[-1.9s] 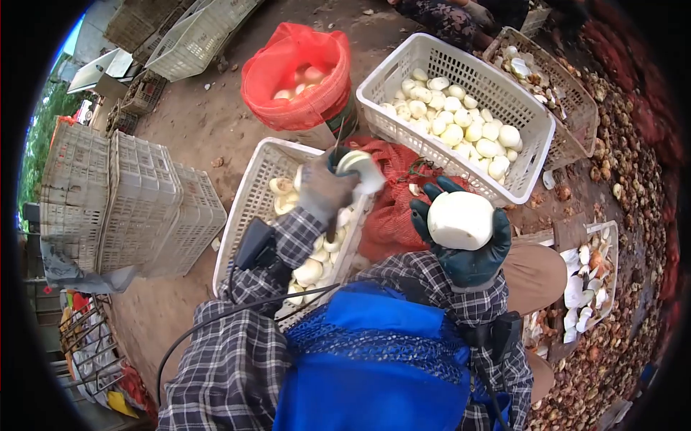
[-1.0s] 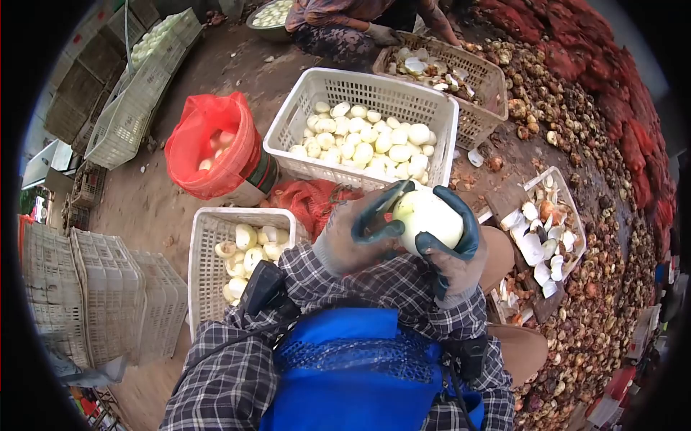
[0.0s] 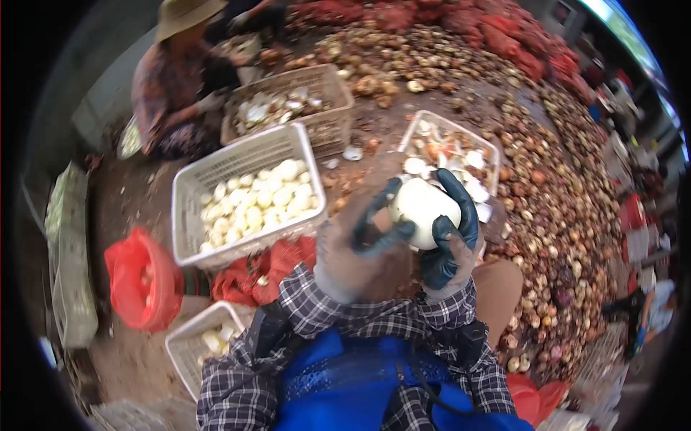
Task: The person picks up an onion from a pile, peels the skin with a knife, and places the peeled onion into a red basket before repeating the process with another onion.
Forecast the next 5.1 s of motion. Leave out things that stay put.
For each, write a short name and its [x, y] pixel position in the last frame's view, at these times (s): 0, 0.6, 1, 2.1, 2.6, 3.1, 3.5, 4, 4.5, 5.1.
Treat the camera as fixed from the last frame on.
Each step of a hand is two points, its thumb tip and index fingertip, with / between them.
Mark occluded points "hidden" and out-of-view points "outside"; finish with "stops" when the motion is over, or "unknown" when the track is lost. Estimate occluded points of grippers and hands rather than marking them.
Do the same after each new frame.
knife with wooden handle: [273, 289] [440, 224] [383, 218] [345, 197] [307, 214] [276, 228] [256, 237] [331, 185] [376, 179] [409, 174]
peeled white onion: [424, 213] [569, 347] [538, 371] hidden hidden hidden hidden hidden hidden hidden
wooden cutting board: [475, 215] [475, 215] [475, 215] [475, 215] [475, 215] [475, 215] [475, 215] [475, 215] [475, 215] [455, 197]
left hand: [405, 231]/[386, 193] [451, 236]/[452, 232] [394, 223]/[401, 213] [364, 212]/[368, 200] unknown
right hand: [451, 226]/[447, 179] [577, 360]/[577, 342] [544, 383]/[547, 372] [458, 387]/[447, 387] unknown

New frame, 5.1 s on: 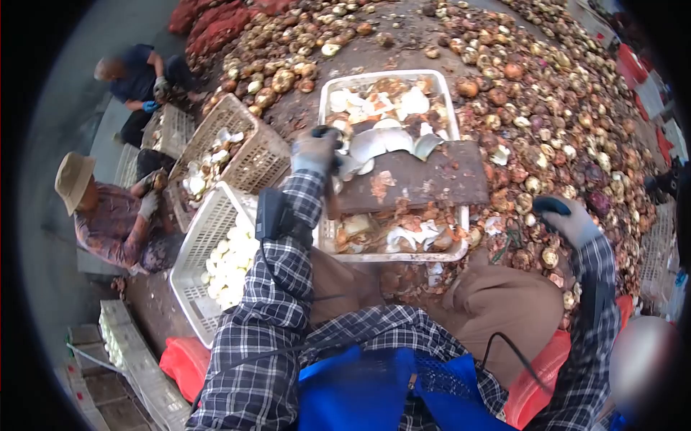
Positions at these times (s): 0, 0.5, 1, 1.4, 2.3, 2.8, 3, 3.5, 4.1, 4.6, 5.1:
knife with wooden handle: [328, 183] [285, 199] [184, 161] [308, 142] [283, 187] [354, 166] [356, 165] [358, 165] [387, 189] [364, 190] [357, 191]
wooden cutting board: [397, 177] [384, 168] [311, 123] [372, 146] [375, 201] stops
large onion: hidden hidden hidden hidden hidden [483, 170] [479, 167] [515, 172] [415, 191] [398, 197] [393, 197]
left hand: [336, 134]/[334, 136] [291, 163]/[290, 164] [186, 132]/[181, 118] [320, 163]/[310, 117] [295, 167]/[296, 168] [374, 171]/[364, 158] [367, 176]/[363, 170] [369, 175]/[363, 170] [403, 209]/[391, 196] [384, 206]/[371, 192] [378, 202]/[371, 190]
right hand: [546, 218]/[541, 209] [491, 142]/[477, 140] [463, 141]/[450, 129] [397, 196]/[396, 163] [555, 153]/[555, 149] [474, 166]/[497, 167] [471, 168]/[494, 171] [531, 176]/[523, 162] [445, 176]/[448, 172] [430, 167]/[427, 163] [405, 174]/[422, 162]

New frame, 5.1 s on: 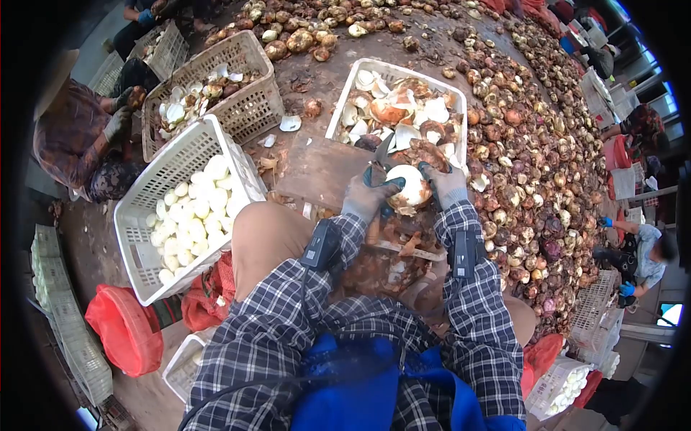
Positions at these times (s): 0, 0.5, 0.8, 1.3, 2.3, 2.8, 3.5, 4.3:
knife with wooden handle: [378, 170] [380, 170] [386, 181] [383, 176] [399, 200] [397, 214] [412, 220] [390, 211]
large onion: [407, 186] [406, 194] [409, 200] [410, 192] [437, 219] [433, 217] [430, 213] [438, 222]
left hand: [397, 187]/[390, 173] [398, 187]/[384, 172] [403, 202]/[388, 182] [399, 191]/[388, 181] [406, 220]/[399, 207] [400, 226]/[396, 207] [406, 244]/[397, 219] [391, 227]/[381, 217]
right hand: [423, 170]/[437, 165] [439, 185]/[435, 182] [451, 179]/[441, 178] [433, 176]/[436, 174] [432, 238]/[446, 194] [422, 237]/[449, 192] [418, 234]/[449, 196] [440, 221]/[446, 211]

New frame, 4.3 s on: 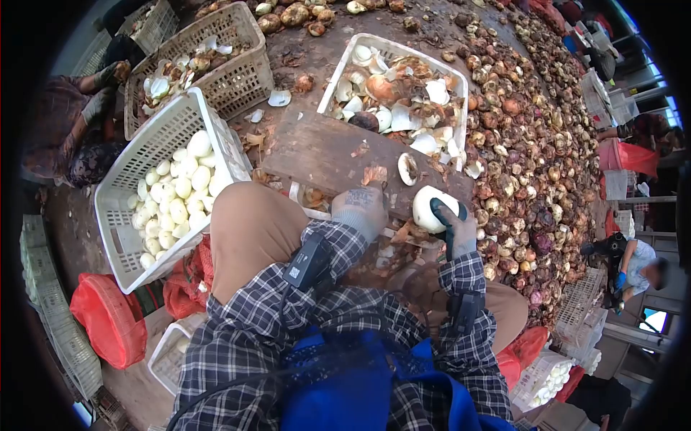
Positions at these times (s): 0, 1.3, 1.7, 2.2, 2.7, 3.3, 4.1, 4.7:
knife with wooden handle: [384, 194] [413, 219] [411, 217] [392, 206] [417, 192] [465, 166] [463, 256] [457, 249]
large onion: [435, 209] [430, 212] [428, 212] [434, 210] [449, 205] [484, 214] [525, 238] [531, 236]
left hand: [385, 211]/[374, 200] [405, 239]/[394, 223] [402, 239]/[391, 224] [400, 233]/[385, 217] [407, 232]/[387, 217] [466, 198]/[457, 180] [431, 276]/[460, 237] [421, 270]/[453, 233]
right hand: [438, 208]/[444, 198] [455, 201]/[452, 193] [454, 201]/[451, 194] [459, 199]/[456, 189] [433, 216]/[465, 192] [520, 227]/[491, 192] [506, 266]/[548, 210] [536, 268]/[545, 210]

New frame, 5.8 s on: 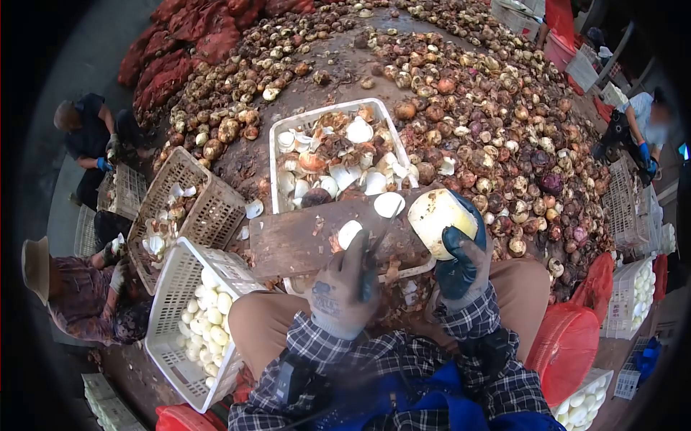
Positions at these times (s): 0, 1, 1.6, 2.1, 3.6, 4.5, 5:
knife with wooden handle: [373, 246] [356, 251] [350, 224] [329, 223] [346, 237] [350, 219] [356, 222]
large onion: [443, 223] [442, 220] [413, 227] [369, 218] [393, 227] [386, 239] [391, 241]
left hand: [373, 273]/[368, 233] [365, 269]/[362, 233] [357, 242]/[352, 237] [336, 235]/[343, 225] [354, 240]/[345, 224] [362, 241]/[350, 230] [360, 247]/[352, 233]
right hand: [459, 239]/[454, 199] [461, 235]/[454, 196] [436, 229]/[413, 198] [380, 231]/[387, 181] [393, 241]/[398, 198] [391, 239]/[383, 218] [381, 248]/[382, 216]

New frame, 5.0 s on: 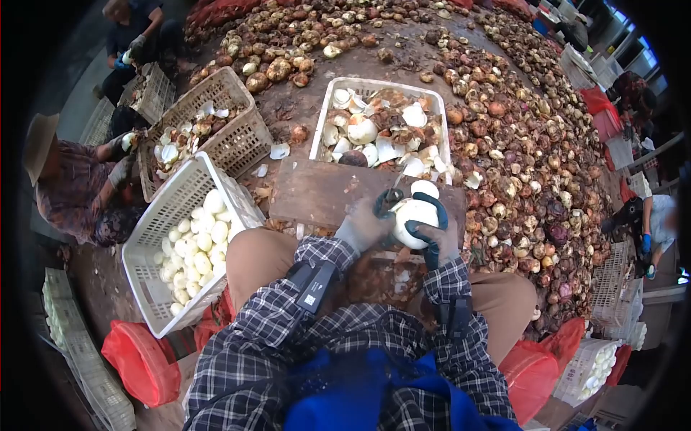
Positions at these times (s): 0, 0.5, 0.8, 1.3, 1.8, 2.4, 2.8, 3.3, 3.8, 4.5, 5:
knife with wooden handle: [393, 194] [384, 200] [396, 209] [405, 199] [410, 194] [139, 290] [203, 408] [175, 291] [385, 224] [377, 207] [379, 202]
large onion: [417, 223] [413, 221] [424, 213] [432, 217] [443, 225] [466, 209] [465, 212] [564, 267] [515, 384] hidden hidden
curved white onion layer: hidden hidden hidden [413, 209] [424, 210] [172, 292] [217, 396] hidden hidden hidden hidden
left hand: [389, 218]/[384, 202] [394, 220]/[392, 204] [404, 218]/[399, 205] [410, 213]/[402, 197] [414, 210]/[405, 197] [156, 296]/[152, 273] [212, 399]/[207, 396] [165, 264]/[167, 229] [409, 215]/[411, 209] [392, 206]/[393, 207] [392, 205]/[394, 209]
right hand: [412, 224]/[419, 197] [411, 215]/[431, 199] [417, 216]/[441, 199] [427, 218]/[445, 197] [443, 225]/[456, 204] [499, 202]/[459, 188] [510, 199]/[463, 185] [593, 291]/[574, 248] [536, 381]/[536, 387] [477, 258]/[480, 257] [441, 196]/[448, 186]

